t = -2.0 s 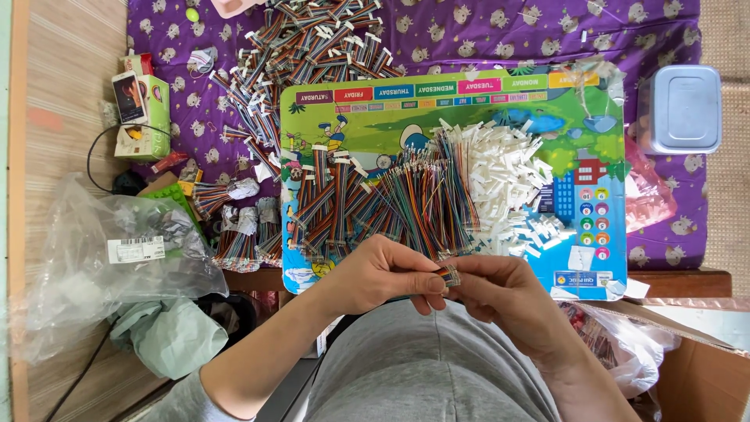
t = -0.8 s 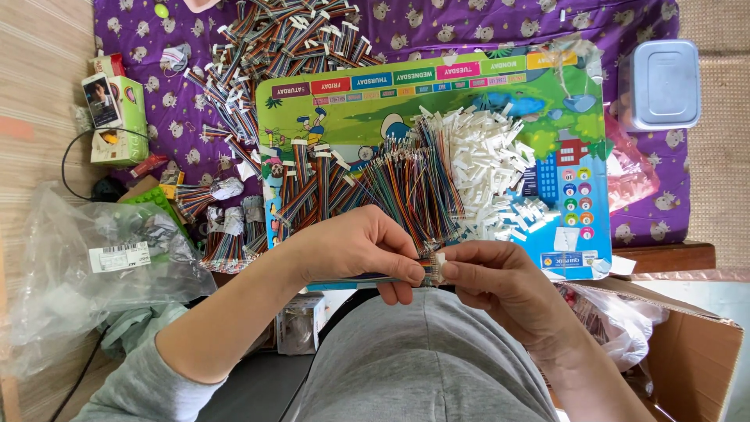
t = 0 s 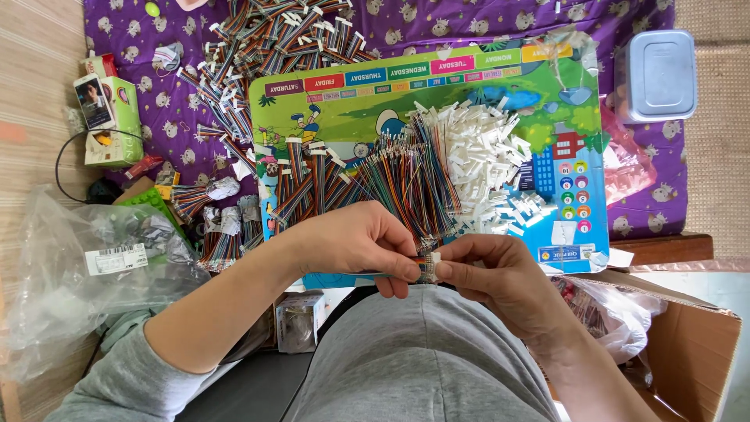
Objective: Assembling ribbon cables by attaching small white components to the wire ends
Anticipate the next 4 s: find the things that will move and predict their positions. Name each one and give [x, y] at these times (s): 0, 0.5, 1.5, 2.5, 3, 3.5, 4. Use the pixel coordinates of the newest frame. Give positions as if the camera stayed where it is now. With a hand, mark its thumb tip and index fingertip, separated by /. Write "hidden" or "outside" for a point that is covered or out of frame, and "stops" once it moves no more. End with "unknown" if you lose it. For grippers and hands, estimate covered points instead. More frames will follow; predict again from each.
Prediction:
multicolored ribbon cable: [368, 274] [369, 273] [391, 267] [397, 251] [380, 246] [311, 207] [310, 210]
small white connector: [435, 266] [436, 263] [432, 263] [429, 248] [421, 257] hidden hidden
left hand: [416, 276]/[422, 279] [420, 272]/[423, 279] [414, 266]/[415, 287] [419, 256]/[411, 280] [407, 243]/[405, 265] [324, 193]/[321, 174] [412, 231]/[418, 239]
right hand: [441, 272]/[435, 262] [438, 273]/[434, 265] [430, 263]/[429, 258] [429, 254]/[428, 250] [418, 261]/[417, 255] [403, 249]/[426, 241] [445, 228]/[447, 247]

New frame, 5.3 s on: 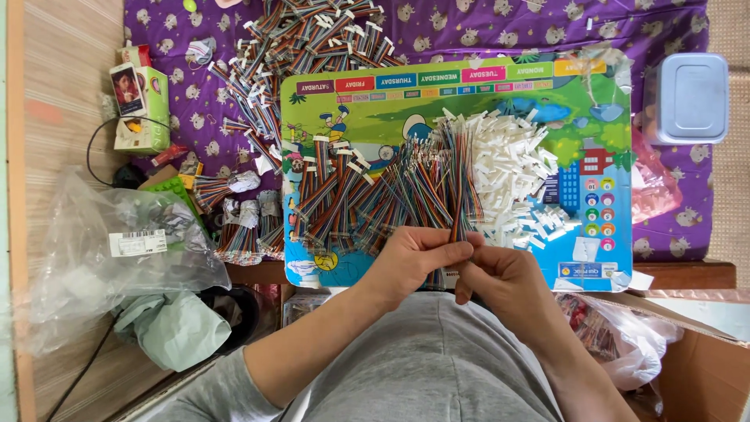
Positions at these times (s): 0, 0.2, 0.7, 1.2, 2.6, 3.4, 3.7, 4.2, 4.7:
multicolored ribbon cable: [458, 211] [429, 219] [427, 222] [424, 264] [407, 258] [389, 268] stops
small white connector: hidden hidden hidden hidden [463, 243] [458, 259] stops
left hand: [470, 249]/[483, 247] [433, 194]/[447, 203] [424, 168]/[442, 169] [462, 242]/[463, 246] [449, 259]/[454, 267] [441, 269]/[441, 275] stops
right hand: [458, 267]/[456, 289] [451, 281]/[469, 320] [445, 290]/[475, 320] [461, 205]/[451, 209] [462, 247]/[456, 228] [461, 264]/[450, 251] [467, 266]/[453, 251] [465, 266]/[454, 249] [460, 268]/[449, 253]

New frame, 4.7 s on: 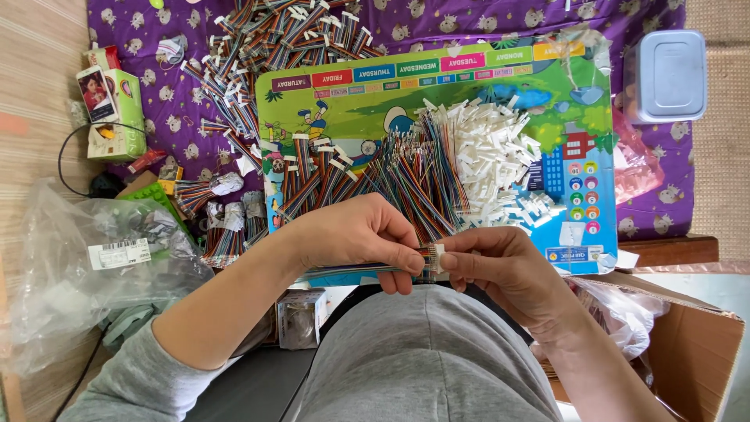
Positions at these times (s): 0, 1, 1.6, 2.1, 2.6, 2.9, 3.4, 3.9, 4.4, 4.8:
multicolored ribbon cable: [369, 270] [380, 259] [383, 246] [332, 216] [326, 211] hidden hidden hidden hidden hidden
small white connector: [439, 259] [428, 254] [420, 240] [359, 182] hidden hidden hidden hidden hidden hidden
multicolored ribbon cable: hidden hidden hidden hidden [433, 184] [453, 176] [417, 187] [422, 258] stops
left hand: [421, 267]/[425, 272] [412, 260]/[415, 279] [413, 247]/[407, 267] [361, 195]/[366, 205] [421, 219]/[426, 219] [459, 213]/[485, 201] [423, 160]/[435, 163] [463, 226]/[460, 233] [455, 229]/[458, 232] [447, 232]/[448, 237]
right hand: [444, 263]/[433, 247] [432, 258]/[423, 249] [421, 244]/[421, 240] [460, 223]/[457, 217] [469, 219]/[462, 222] [496, 225]/[479, 230] [440, 254]/[441, 271] [456, 192]/[446, 200] [452, 185]/[441, 215] [465, 188]/[442, 216]

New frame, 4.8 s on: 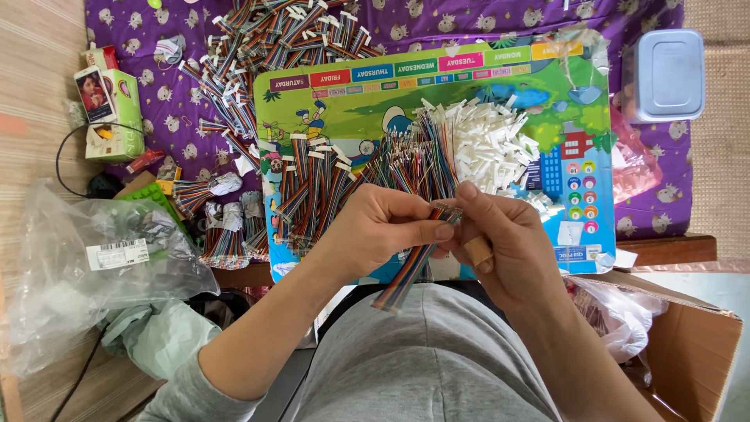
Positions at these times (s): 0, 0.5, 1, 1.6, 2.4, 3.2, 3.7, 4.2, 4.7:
multicolored ribbon cable: [416, 258] [413, 262] [396, 250] [394, 265] [375, 275] [373, 272] stops
small white connector: hidden hidden [476, 224] [451, 249] [451, 256] [446, 260] [444, 258] [445, 262] [447, 253]
left hand: [446, 231]/[447, 235] [449, 233]/[451, 235] [437, 216]/[442, 221] [441, 265]/[442, 271] [433, 274]/[432, 278] [429, 275]/[435, 277] [430, 271]/[436, 275] [431, 275]/[435, 276] [433, 268]/[436, 275]
right hand: [465, 186]/[441, 215] [460, 189]/[435, 216] [485, 211]/[454, 174] [451, 259]/[441, 246] [464, 262]/[448, 246] [459, 266]/[442, 248] [449, 262]/[440, 251] [448, 264]/[442, 257] [449, 258]/[445, 249]

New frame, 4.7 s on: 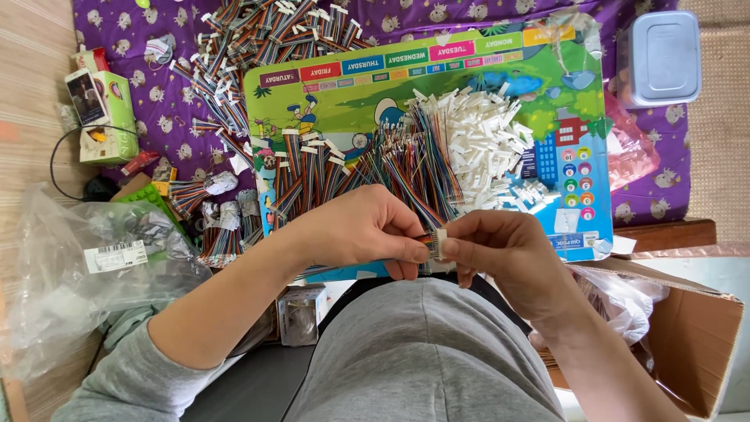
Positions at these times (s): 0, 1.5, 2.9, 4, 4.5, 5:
multicolored ribbon cable: [366, 260] [382, 235] [377, 225] [314, 203] [305, 195] [305, 202]
small white connector: [441, 244] [440, 222] [456, 218] [348, 166] hidden hidden
left hand: [426, 258]/[429, 265] [428, 226]/[414, 246] [442, 229]/[431, 228] [342, 180]/[340, 185] [335, 161]/[330, 160] [437, 229]/[437, 214]
right hand: [443, 248]/[438, 240] [438, 226]/[437, 225] [458, 223]/[447, 221] [553, 177]/[554, 166] [477, 189]/[496, 172] [489, 173]/[495, 185]

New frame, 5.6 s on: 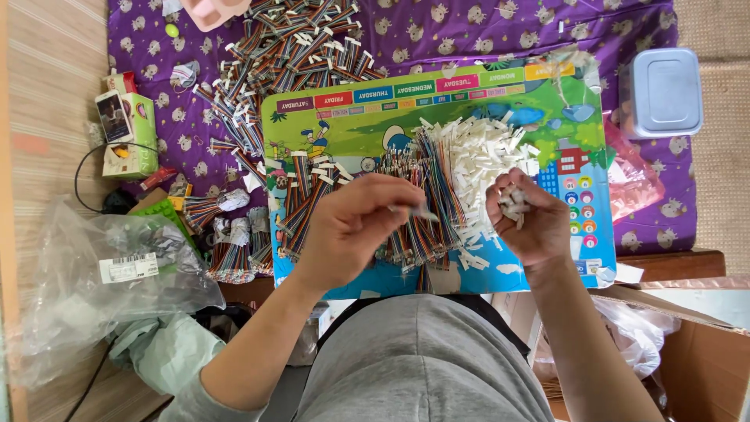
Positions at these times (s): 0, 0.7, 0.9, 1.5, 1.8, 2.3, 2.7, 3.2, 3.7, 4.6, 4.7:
multicolored ribbon cable: [410, 212] [420, 195] [401, 214] [399, 264] [390, 272] [378, 259] stops
handful of white connectors: [512, 204] [470, 261] [464, 274] [464, 248] [466, 242] [455, 242] [464, 253] [471, 269] [484, 274] [490, 278] [489, 279]
small white connector: hidden hidden hidden hidden hidden hidden hidden [438, 243] [445, 252] stops
left hand: [405, 208]/[422, 197] [440, 247]/[449, 235] [403, 185]/[417, 186] [433, 233]/[436, 233] [433, 236]/[435, 238] [412, 243]/[418, 251] [422, 255]/[426, 262] [434, 265]/[433, 273] [425, 270]/[425, 274] [429, 273]/[430, 274] [431, 270]/[432, 271]
right hand: [521, 174]/[516, 174] [427, 257]/[423, 257] [425, 272]/[421, 279] [443, 196]/[433, 223] [433, 208]/[427, 208] [456, 228]/[424, 203] [442, 244]/[432, 232] [444, 255]/[434, 245] [454, 260]/[441, 239] stops

